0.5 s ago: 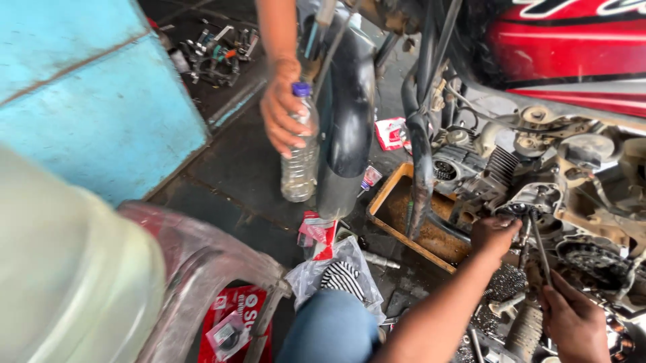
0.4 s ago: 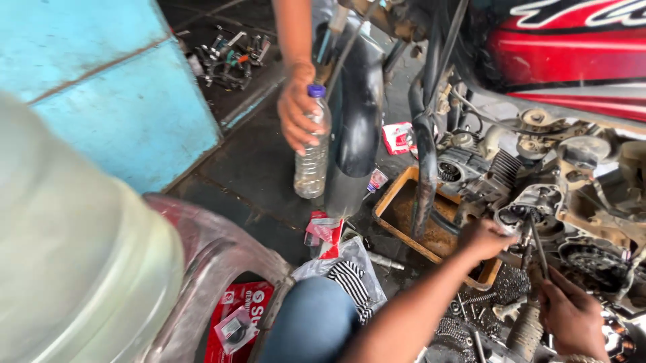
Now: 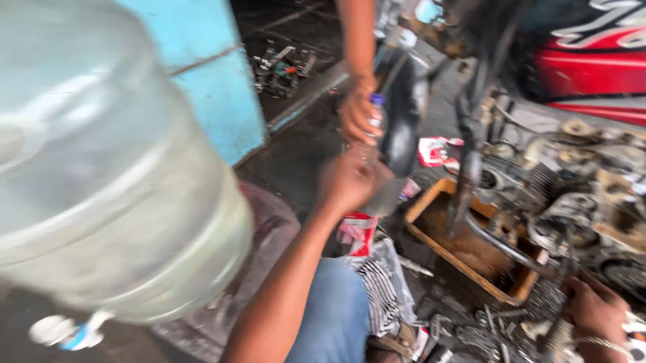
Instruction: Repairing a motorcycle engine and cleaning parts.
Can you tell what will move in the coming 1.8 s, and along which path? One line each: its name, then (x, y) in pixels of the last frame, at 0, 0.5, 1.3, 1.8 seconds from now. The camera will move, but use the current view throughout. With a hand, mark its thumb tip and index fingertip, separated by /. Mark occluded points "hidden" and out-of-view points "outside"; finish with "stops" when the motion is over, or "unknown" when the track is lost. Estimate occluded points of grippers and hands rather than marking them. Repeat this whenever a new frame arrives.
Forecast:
clear plastic bottle with purple cap: (367, 139) (359, 160) (321, 307) (320, 306)
left hand: (379, 172)/(372, 160) (373, 183)/(360, 148) (336, 304)/(323, 292) (327, 309)/(312, 295)

